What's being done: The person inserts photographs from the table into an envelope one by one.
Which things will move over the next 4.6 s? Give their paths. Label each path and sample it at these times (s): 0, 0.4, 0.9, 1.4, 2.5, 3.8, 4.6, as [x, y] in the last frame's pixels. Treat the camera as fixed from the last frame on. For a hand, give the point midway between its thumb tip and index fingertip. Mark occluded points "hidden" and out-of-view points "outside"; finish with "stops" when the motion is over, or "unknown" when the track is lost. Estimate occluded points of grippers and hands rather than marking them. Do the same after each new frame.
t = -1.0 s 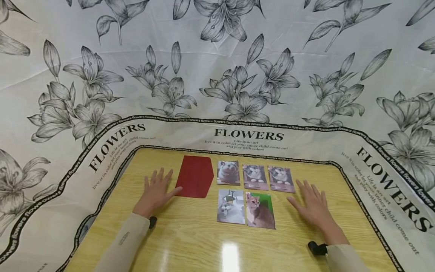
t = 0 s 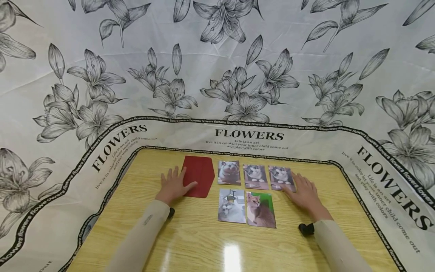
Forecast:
red envelope: [197, 176] [197, 176] [197, 176] [197, 176] [196, 176] [201, 172] [209, 173]
gray and white cat photo: [281, 178] [281, 178] [281, 178] [281, 178] [282, 178] [274, 168] [243, 167]
left hand: [197, 174] [199, 175] [200, 177] [197, 178] [193, 180] [199, 174] [207, 176]
right hand: [292, 178] [292, 179] [293, 182] [294, 184] [294, 184] [290, 171] [260, 170]

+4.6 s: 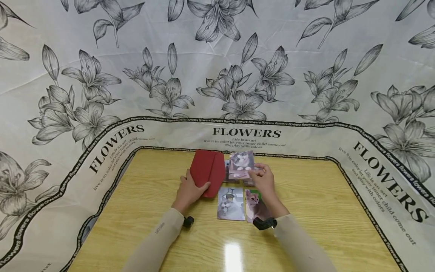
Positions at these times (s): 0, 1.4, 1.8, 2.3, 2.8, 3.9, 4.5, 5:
gray and white cat photo: [241, 165] [221, 166] [220, 167] [217, 167] [215, 166] [212, 167] stops
right hand: [258, 168] [236, 169] [232, 171] [226, 170] [222, 170] [247, 169] [269, 174] [267, 178]

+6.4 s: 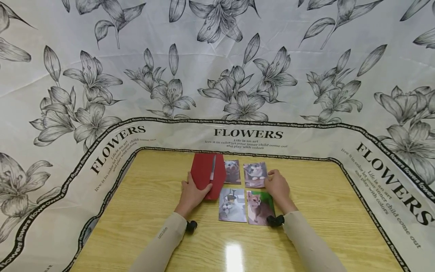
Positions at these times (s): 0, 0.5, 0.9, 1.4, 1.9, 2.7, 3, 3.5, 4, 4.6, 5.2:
gray and white cat photo: [256, 175] [255, 170] [247, 166] [233, 167] [226, 168] [221, 167] [220, 167] [219, 168] [217, 168] stops
right hand: [274, 176] [273, 170] [266, 168] [252, 169] [245, 169] [236, 170] [234, 171] [231, 171] [226, 171] [221, 170] [229, 168]

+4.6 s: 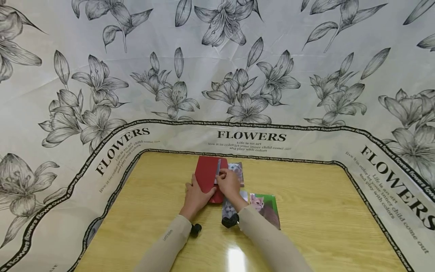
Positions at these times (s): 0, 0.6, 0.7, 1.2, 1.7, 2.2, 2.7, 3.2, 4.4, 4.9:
fluffy white animal photo: [236, 168] [236, 168] [236, 168] [236, 168] [236, 168] [236, 168] [236, 168] [240, 177] [237, 176] [243, 166]
right hand: [225, 172] [232, 170] [237, 169] [249, 174] [249, 177] [247, 178] [245, 179] [245, 180] [250, 174] [258, 167]

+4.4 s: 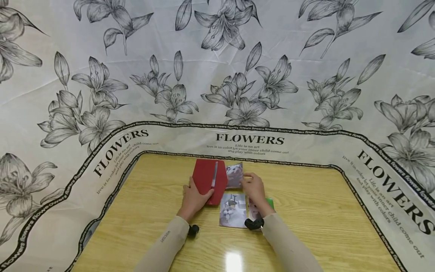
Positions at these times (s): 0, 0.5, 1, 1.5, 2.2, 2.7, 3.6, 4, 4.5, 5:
fluffy white animal photo: [234, 176] [240, 168] [234, 168] [226, 172] [222, 172] [220, 172] [216, 173] stops
right hand: [248, 177] [256, 170] [252, 171] [244, 175] [239, 174] [235, 175] [226, 176] [225, 176] [223, 174] [221, 174]

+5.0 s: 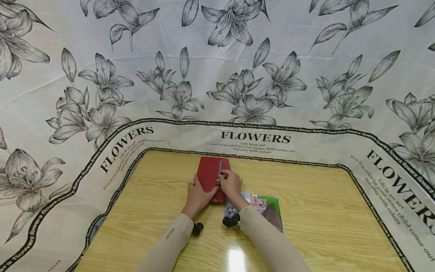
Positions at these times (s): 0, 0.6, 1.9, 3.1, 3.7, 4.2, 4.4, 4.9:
orange cat photo with green background: [268, 211] [268, 211] [268, 211] [268, 211] [268, 214] [268, 213] [268, 208] [261, 191]
right hand: [226, 172] [235, 174] [272, 197] [280, 216] [280, 216] [285, 210] [286, 204] [278, 191]

